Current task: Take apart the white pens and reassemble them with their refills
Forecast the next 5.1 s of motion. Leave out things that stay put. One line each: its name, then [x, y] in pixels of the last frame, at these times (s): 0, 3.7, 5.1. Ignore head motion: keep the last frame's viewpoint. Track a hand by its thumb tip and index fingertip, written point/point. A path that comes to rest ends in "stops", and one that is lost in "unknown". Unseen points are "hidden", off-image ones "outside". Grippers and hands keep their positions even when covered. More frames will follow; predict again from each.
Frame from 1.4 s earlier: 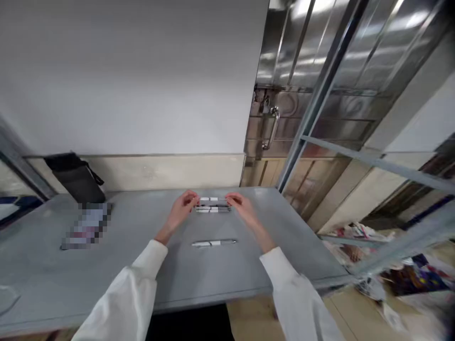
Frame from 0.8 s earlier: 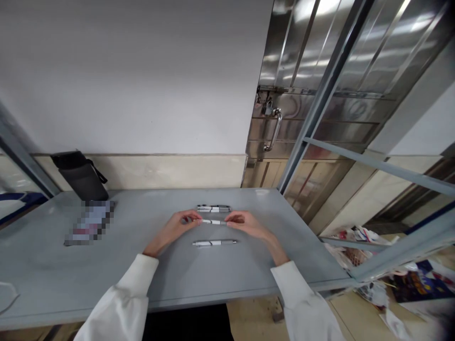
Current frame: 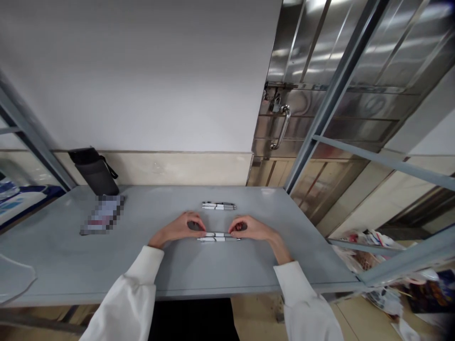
right hand: [231, 235]/[229, 234] [240, 218]/[235, 218] [233, 209]/[229, 208]

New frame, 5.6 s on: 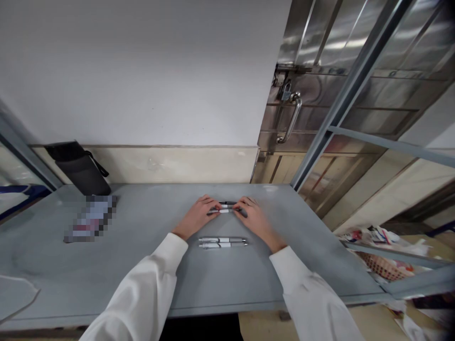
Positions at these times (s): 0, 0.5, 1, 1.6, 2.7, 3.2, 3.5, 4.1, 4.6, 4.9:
left hand: [220, 213]/[222, 211] [221, 208]/[224, 205] [223, 207]/[227, 204] [222, 204]/[226, 207] stops

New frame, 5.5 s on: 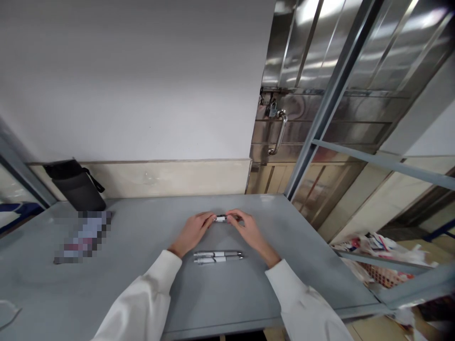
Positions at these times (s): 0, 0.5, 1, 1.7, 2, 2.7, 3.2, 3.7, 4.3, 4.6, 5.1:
white pen: [220, 219] [219, 219] [216, 214] [212, 212] stops
grey pen grip section: [232, 219] [233, 218] [239, 211] [248, 208] [243, 212] [251, 210] stops
left hand: [216, 217]/[215, 226] [215, 217]/[214, 226] [213, 214]/[216, 214] [211, 213]/[213, 212] stops
right hand: [229, 217]/[226, 217] [229, 217]/[226, 217] [236, 209]/[234, 210] [246, 205]/[243, 207] [239, 208]/[236, 213] [248, 203]/[244, 213] [244, 205]/[241, 209] [244, 205]/[241, 209] [247, 203]/[243, 215] [246, 203]/[244, 216] [244, 204]/[242, 210]

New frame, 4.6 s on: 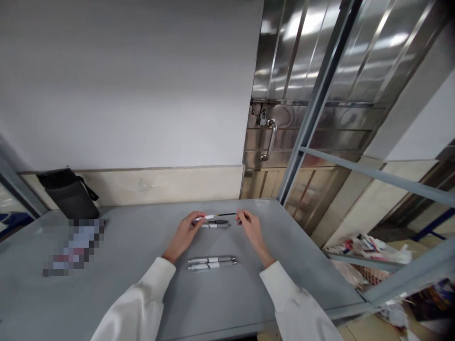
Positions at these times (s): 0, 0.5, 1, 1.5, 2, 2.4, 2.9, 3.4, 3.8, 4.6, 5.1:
grey pen grip section: [245, 217] [244, 216] [244, 215] hidden hidden hidden [234, 220] [234, 222] [233, 220] [237, 213] [237, 213]
right hand: [239, 209]/[238, 221] [237, 210]/[235, 215] [238, 210]/[236, 215] [242, 208]/[244, 224] [240, 209]/[241, 223] [237, 211]/[238, 223] [228, 217]/[226, 219] [228, 218]/[227, 227] [235, 211]/[228, 221] [236, 211]/[234, 212] [234, 212]/[233, 213]

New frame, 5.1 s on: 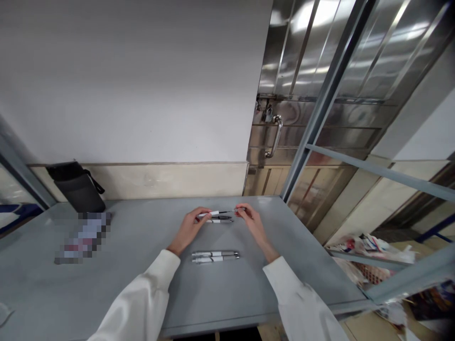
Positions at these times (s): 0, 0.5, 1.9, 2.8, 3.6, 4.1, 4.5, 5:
white pen: [211, 214] [212, 215] [217, 216] stops
grey pen grip section: [240, 209] [240, 210] [232, 214] [232, 219] stops
right hand: [238, 208]/[237, 209] [238, 208]/[236, 209] [231, 213]/[230, 212] [230, 212]/[228, 217] [232, 213]/[228, 215] stops

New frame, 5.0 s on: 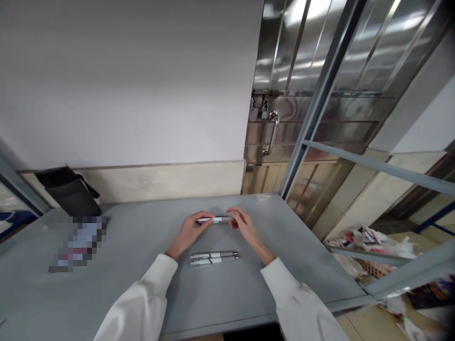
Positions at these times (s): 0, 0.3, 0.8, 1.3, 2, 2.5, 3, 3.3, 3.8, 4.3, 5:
white pen: [215, 219] [216, 220] [211, 217] [213, 214] [234, 213] [236, 211] stops
grey pen grip section: [228, 219] [228, 220] [220, 229] [207, 229] [226, 224] [227, 218] stops
left hand: [213, 220]/[216, 219] [212, 220]/[215, 219] [208, 213]/[212, 215] [211, 213]/[215, 224] [202, 210]/[209, 217] [203, 211]/[210, 218] stops
right hand: [231, 212]/[226, 213] [229, 214]/[225, 214] [224, 218]/[220, 217] [217, 200]/[214, 203] [246, 195]/[247, 203] [250, 195]/[249, 201] [254, 197]/[253, 200] stops

